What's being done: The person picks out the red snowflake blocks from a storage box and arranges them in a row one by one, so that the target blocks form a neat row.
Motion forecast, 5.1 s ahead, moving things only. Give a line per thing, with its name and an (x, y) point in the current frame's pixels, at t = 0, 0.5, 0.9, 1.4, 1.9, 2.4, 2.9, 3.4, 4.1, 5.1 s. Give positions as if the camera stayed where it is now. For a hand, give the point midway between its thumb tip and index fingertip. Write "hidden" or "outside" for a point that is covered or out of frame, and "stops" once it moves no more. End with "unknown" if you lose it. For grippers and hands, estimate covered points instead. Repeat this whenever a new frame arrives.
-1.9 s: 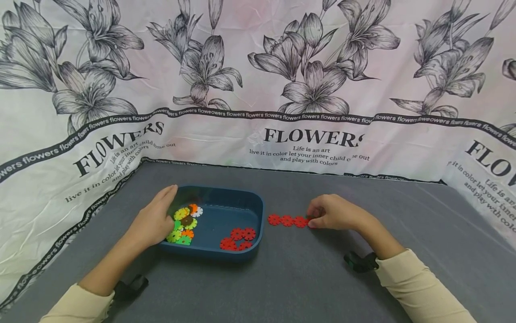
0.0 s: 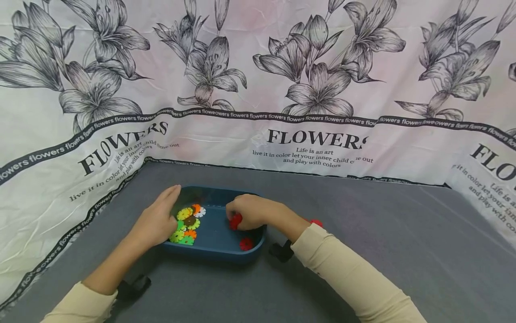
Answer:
red snowflake block: (235, 221) (233, 220) (233, 215) (231, 212) (238, 208) (249, 206) (271, 202) (285, 204) (312, 215) (329, 226)
right hand: (240, 225) (237, 219) (235, 214) (234, 208) (244, 206) (255, 202) (277, 198) (292, 201) (317, 212) (331, 227)

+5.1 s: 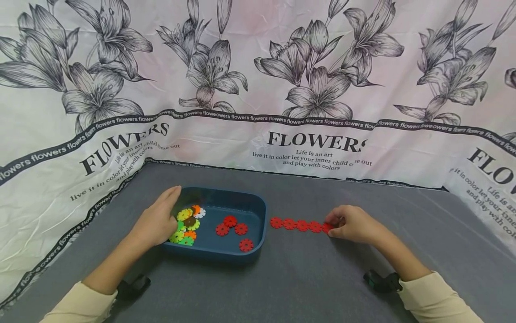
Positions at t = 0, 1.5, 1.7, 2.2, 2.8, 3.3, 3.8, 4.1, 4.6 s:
red snowflake block: hidden hidden hidden hidden hidden hidden (234, 222) (236, 217) (236, 211)
right hand: (330, 229) (239, 229) (230, 241) (233, 248) (231, 230) (231, 230) (235, 225) (237, 216) (239, 210)

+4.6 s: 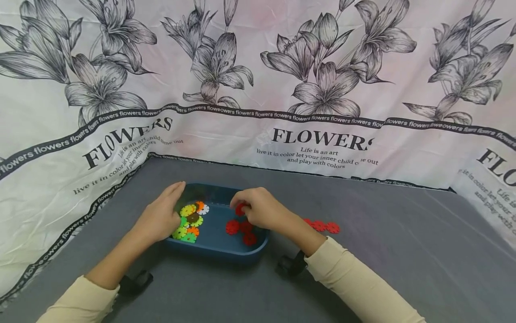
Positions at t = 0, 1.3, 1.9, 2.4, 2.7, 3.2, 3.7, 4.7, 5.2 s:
red snowflake block: (240, 209) (284, 206) (319, 215) (343, 224) (345, 229) stops
right hand: (242, 208) (288, 205) (323, 212) (345, 220) (347, 228) (347, 231) (345, 230) (242, 233) (240, 231)

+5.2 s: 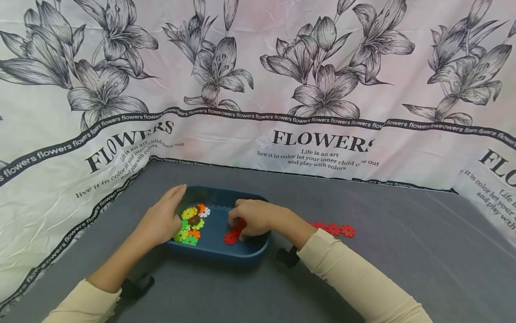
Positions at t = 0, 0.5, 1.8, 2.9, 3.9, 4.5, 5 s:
red snowflake block: (239, 224) (236, 220) (253, 206) (331, 212) (360, 231) stops
right hand: (241, 233) (237, 219) (259, 204) (334, 208) (362, 233) stops

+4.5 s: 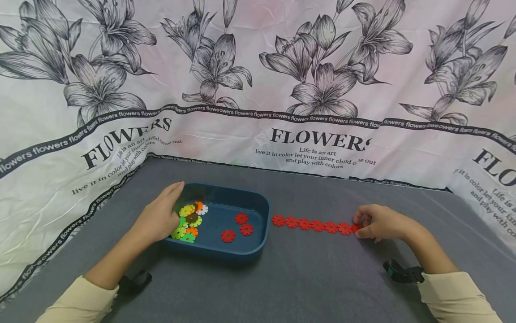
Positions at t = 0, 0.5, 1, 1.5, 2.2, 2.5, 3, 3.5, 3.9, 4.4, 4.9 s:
red snowflake block: (228, 236) (228, 236) (228, 236) (228, 236) (228, 236) (228, 236) (228, 236) (228, 229) (227, 229) (222, 228) (224, 215)
right hand: (358, 230) (357, 229) (353, 225) (353, 223) (329, 216) (288, 213) (226, 229) (232, 228) (233, 228) (229, 225) (229, 212)

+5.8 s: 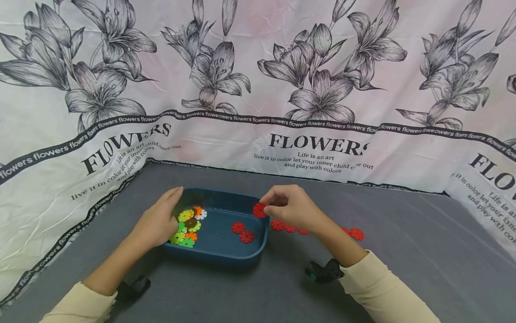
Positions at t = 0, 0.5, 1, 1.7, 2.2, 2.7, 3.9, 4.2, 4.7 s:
red snowflake block: (260, 210) (299, 211) (340, 219) (374, 234) stops
right hand: (267, 207) (304, 209) (344, 216) (373, 230) (371, 236) (369, 236) (312, 214) (251, 223) (243, 233)

